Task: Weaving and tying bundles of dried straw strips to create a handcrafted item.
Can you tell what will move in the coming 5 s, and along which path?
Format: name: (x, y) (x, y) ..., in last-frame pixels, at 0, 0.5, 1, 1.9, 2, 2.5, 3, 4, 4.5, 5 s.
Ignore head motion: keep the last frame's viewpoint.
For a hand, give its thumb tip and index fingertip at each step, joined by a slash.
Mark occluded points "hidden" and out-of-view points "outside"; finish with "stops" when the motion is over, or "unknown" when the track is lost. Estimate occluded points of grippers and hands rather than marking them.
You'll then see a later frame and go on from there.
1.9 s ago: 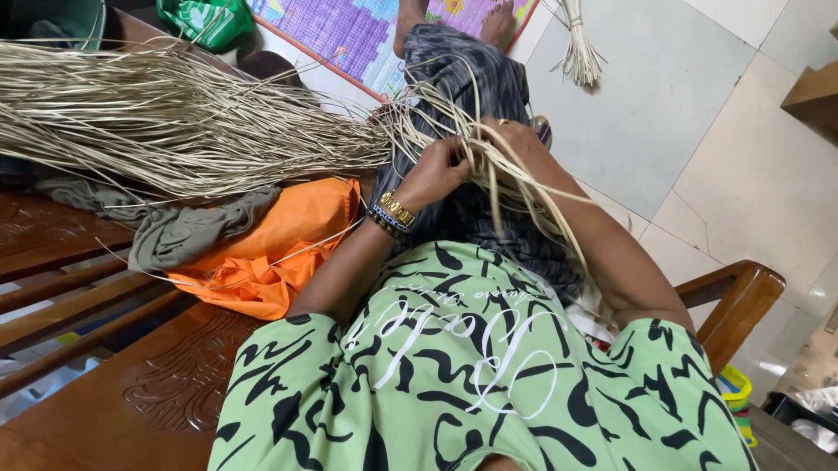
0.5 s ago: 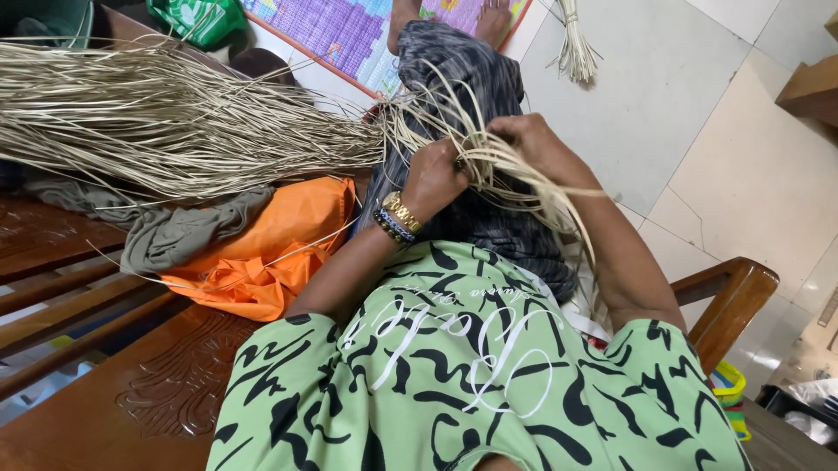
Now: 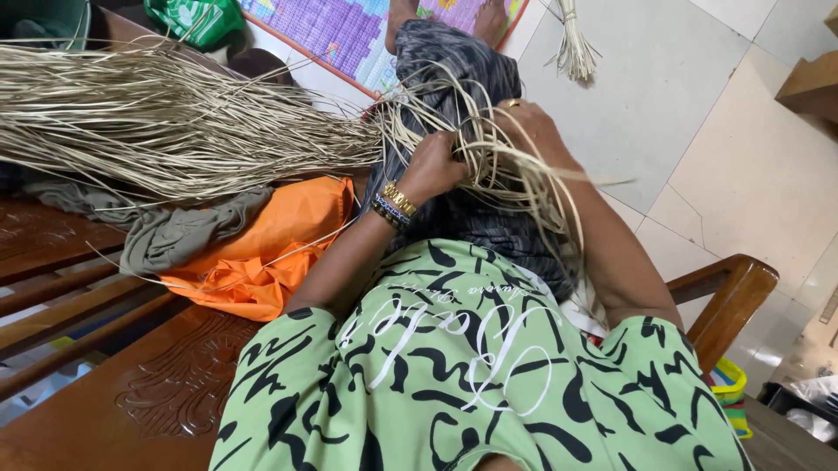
partly woven straw piece: (482, 157) (474, 164) (473, 145) (467, 150) (465, 151) (457, 150) (458, 141) (463, 128) stops
left hand: (466, 174)/(465, 167) (479, 161)/(477, 162) (467, 153)/(465, 134) (462, 97)/(471, 90) (422, 44)/(433, 40) outside outside (449, 53)/(503, 32) (476, 9)/(466, 18) (420, 10)/(404, 21)
right hand: (479, 143)/(500, 137) (465, 199)/(491, 200) (464, 171)/(471, 160) (473, 176)/(473, 166) (472, 177)/(473, 171) (475, 168)/(468, 166) (478, 153)/(471, 163) (575, 84)/(583, 47) (460, 20)/(453, 21) (481, 51)/(478, 58)

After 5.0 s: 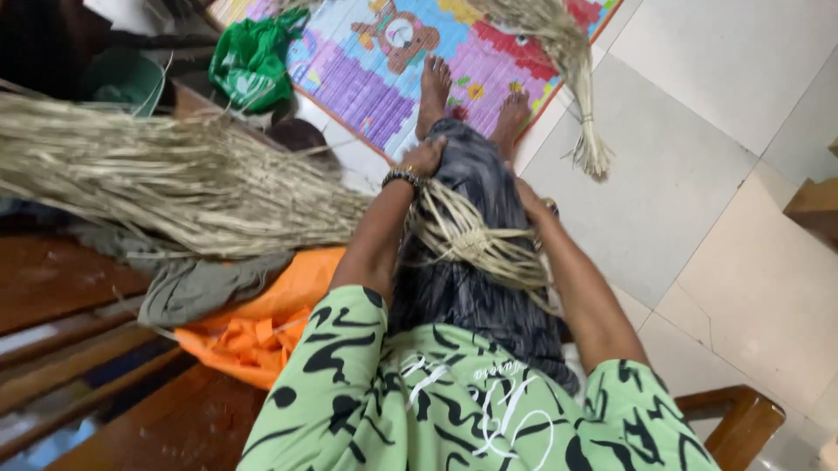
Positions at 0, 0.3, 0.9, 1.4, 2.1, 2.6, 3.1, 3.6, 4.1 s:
single straw strip: hidden hidden hidden hidden hidden hidden (415, 337) (483, 318) (472, 316)
left hand: (446, 133)/(431, 134) (411, 148)/(404, 167) (414, 369)/(439, 338) (376, 260)/(369, 260) (371, 247)/(365, 251) (365, 254)/(361, 253) (566, 417)/(580, 406) (502, 291)/(502, 294) (491, 310)/(496, 317)
right hand: (499, 167)/(496, 168) (572, 189)/(574, 189) (473, 387)/(445, 366) (540, 374)/(511, 356) (513, 373)/(496, 353) (492, 372)/(481, 349) (551, 320)/(476, 310) (671, 348)/(686, 334) (509, 311)/(498, 309)

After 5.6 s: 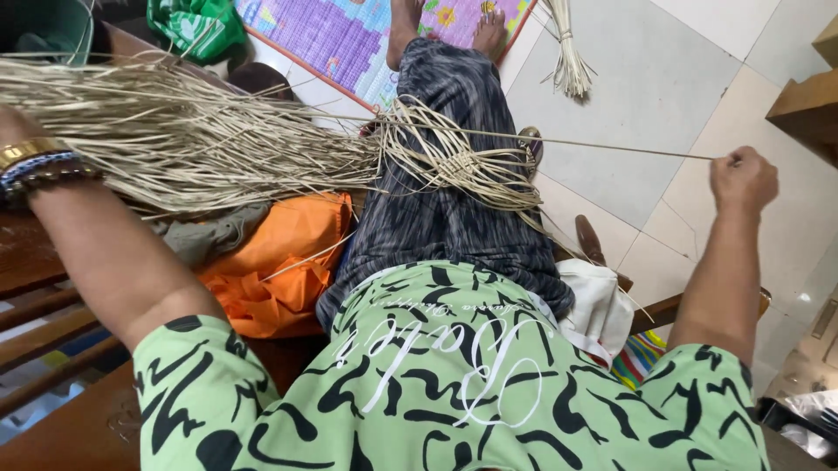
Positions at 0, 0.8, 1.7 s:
single straw strip: (452, 130) (522, 123) (447, 138)
left hand: outside (507, 131)/(507, 127) (413, 100)/(403, 125)
right hand: (734, 162)/(725, 158) (557, 103)/(556, 103) (506, 150)/(516, 148)

